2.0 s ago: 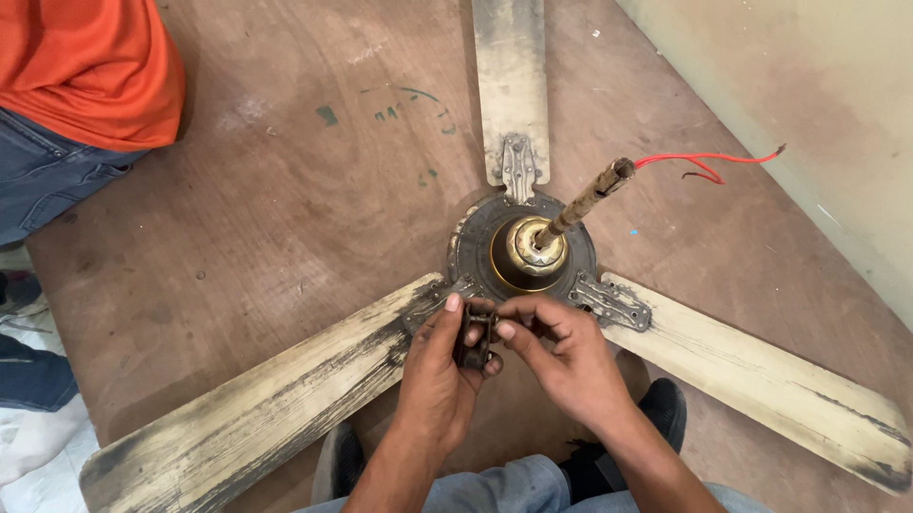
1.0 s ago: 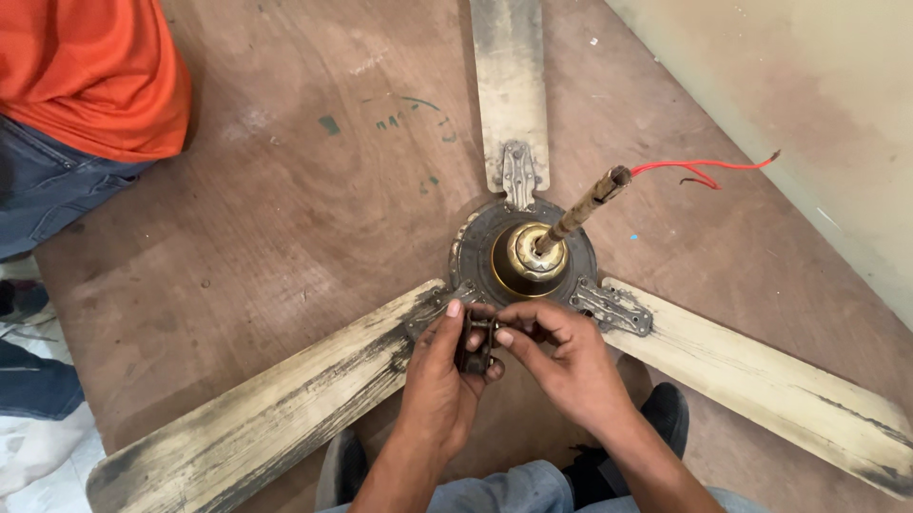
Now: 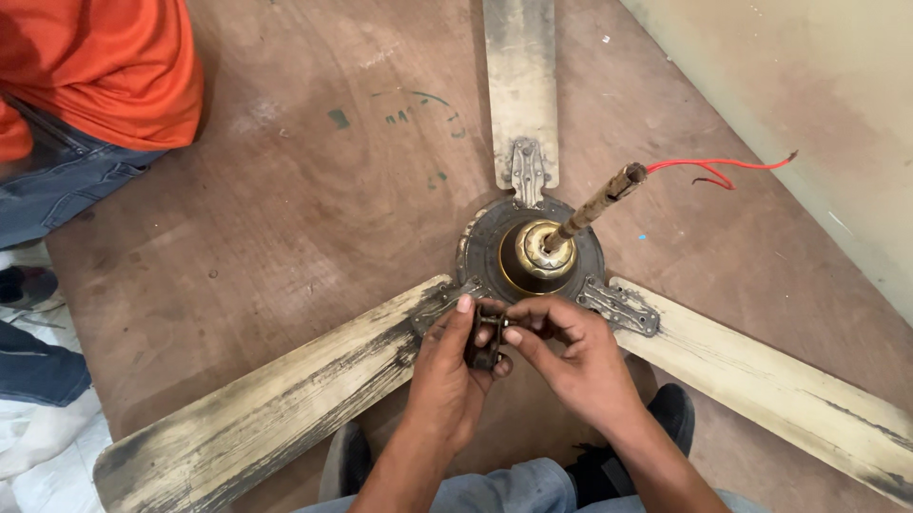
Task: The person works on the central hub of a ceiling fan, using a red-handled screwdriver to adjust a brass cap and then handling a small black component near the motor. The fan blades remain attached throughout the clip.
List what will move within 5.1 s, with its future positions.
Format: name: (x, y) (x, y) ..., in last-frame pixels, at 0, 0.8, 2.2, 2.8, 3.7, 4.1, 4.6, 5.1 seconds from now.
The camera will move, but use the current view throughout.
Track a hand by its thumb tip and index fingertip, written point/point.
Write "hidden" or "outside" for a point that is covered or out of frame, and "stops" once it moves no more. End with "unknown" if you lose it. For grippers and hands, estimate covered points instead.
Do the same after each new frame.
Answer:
left hand: (463, 298)/(493, 312) (466, 296)/(494, 309) (484, 303)/(501, 310) (491, 307)/(508, 310) (467, 299)/(507, 327) (476, 293)/(493, 311) (475, 289)/(495, 313) (484, 290)/(495, 316)
right hand: (511, 333)/(509, 314) (513, 331)/(508, 313) (520, 329)/(514, 316) (523, 327)/(514, 319) (511, 344)/(510, 323) (513, 336)/(509, 319) (511, 337)/(510, 318) (512, 341)/(509, 335)

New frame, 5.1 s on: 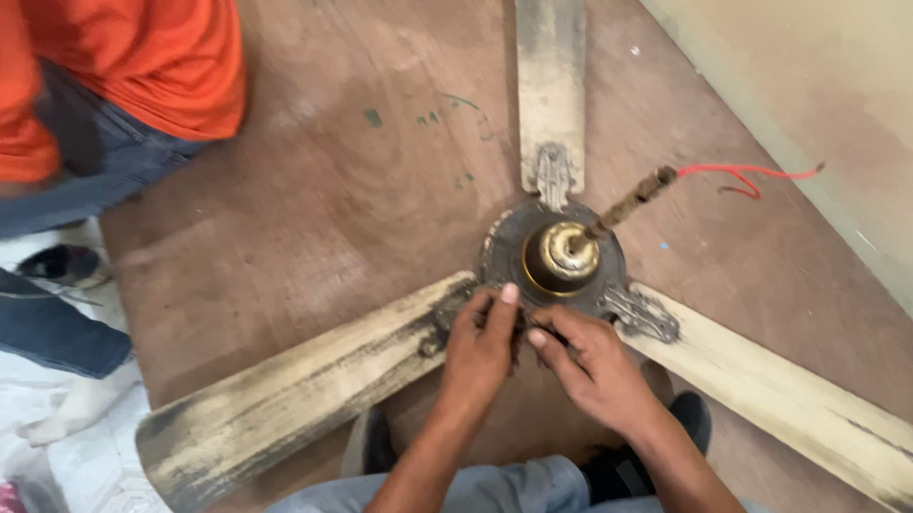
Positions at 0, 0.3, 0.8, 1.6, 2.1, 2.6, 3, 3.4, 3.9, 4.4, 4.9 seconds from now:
small black fan shackle clamp with bolt: (521, 332) (525, 340) (537, 385) (532, 403) (542, 400) (530, 414) (532, 413) (531, 419) (552, 423) (534, 416) (532, 421)
left hand: (510, 290)/(519, 316) (512, 299)/(521, 301) (515, 363)/(497, 376) (517, 412)/(519, 416) (524, 413)/(517, 412) (512, 401)/(510, 421) (536, 428)/(521, 430) (530, 417)/(509, 423) (547, 448)/(554, 403) (534, 425)/(539, 394) (539, 425)/(536, 394)
right hand: (536, 341)/(532, 335) (545, 336)/(540, 354) (558, 394)/(558, 400) (548, 412)/(552, 434) (552, 402)/(552, 437) (542, 434)/(542, 449) (553, 411)/(548, 438) (546, 419)/(541, 443) (576, 407)/(567, 446) (549, 417)/(537, 424) (550, 412)/(543, 399)

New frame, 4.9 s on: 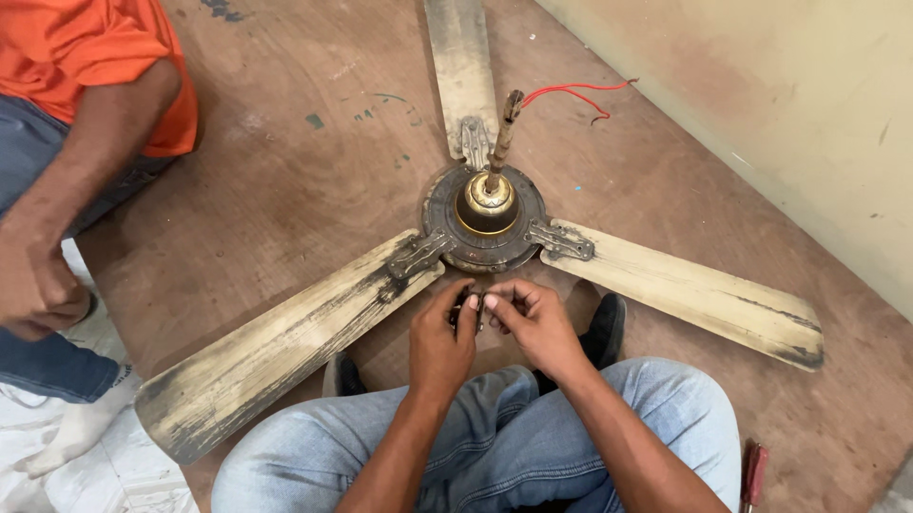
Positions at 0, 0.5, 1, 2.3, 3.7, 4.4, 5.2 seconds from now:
small black fan shackle clamp with bolt: (474, 306) (473, 310) (473, 308) (472, 308) (466, 315) (459, 324) (460, 343)
left hand: (474, 298)/(470, 280) (473, 302)/(468, 281) (472, 300)/(466, 281) (471, 300)/(465, 281) (462, 305)/(459, 289) (456, 308)/(452, 300) (452, 319)/(450, 318)
right hand: (489, 303)/(484, 297) (488, 300)/(482, 295) (488, 299)/(484, 289) (488, 304)/(484, 281) (484, 319)/(484, 293) (481, 337)/(484, 312) (526, 385)/(517, 366)

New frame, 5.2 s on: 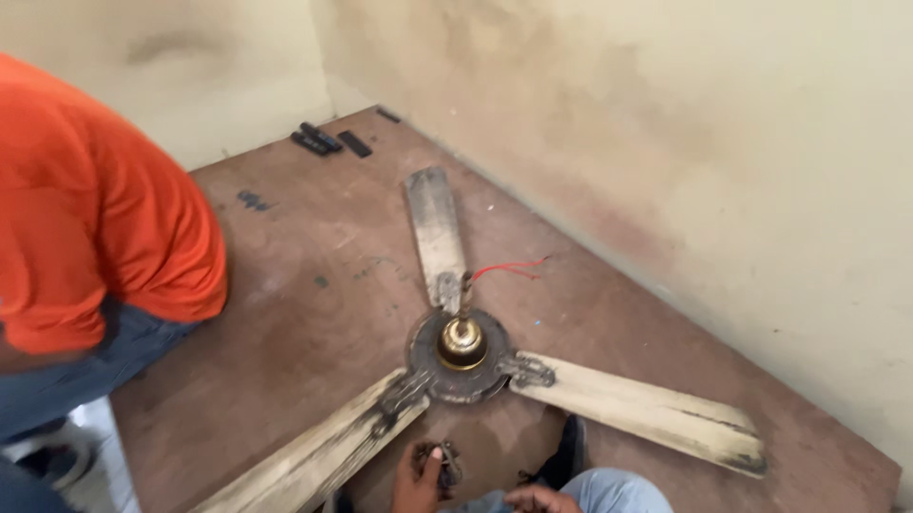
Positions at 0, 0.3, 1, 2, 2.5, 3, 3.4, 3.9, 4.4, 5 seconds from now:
small black fan shackle clamp with bolt: (445, 467) (448, 482) (454, 482) (435, 383) (429, 370) stops
left hand: (437, 444)/(437, 444) (439, 464)/(447, 463) (454, 476)/(454, 468) (418, 361)/(434, 367) (413, 341)/(425, 349) (411, 345)/(424, 351) stops
right hand: (503, 505)/(495, 486) outside/(506, 502) (467, 486)/(457, 470) (449, 373)/(444, 372) (444, 359)/(437, 352) (451, 355)/(445, 351) (451, 366)/(448, 355) (446, 366)/(442, 353) (450, 362)/(445, 349) (452, 362)/(447, 355)

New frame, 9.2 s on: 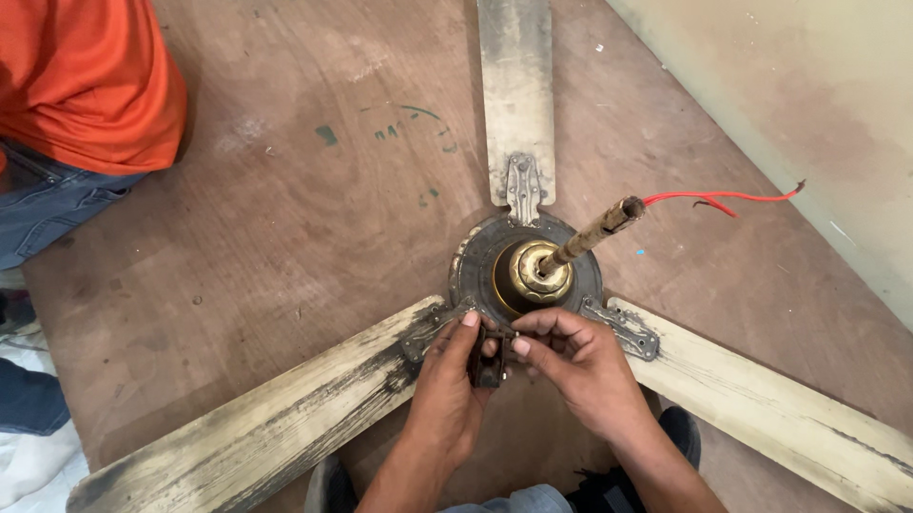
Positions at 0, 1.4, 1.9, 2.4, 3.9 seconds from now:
small black fan shackle clamp with bolt: (489, 356) (493, 355) (501, 350) (501, 340) (502, 320)
left hand: (470, 316)/(485, 327) (470, 314)/(493, 323) (480, 314)/(496, 315) (484, 316)/(501, 302) (437, 303)/(450, 301)
right hand: (519, 348)/(513, 329) (525, 345)/(521, 328) (542, 329)/(530, 312) (556, 328)/(529, 318) (522, 343)/(521, 339)

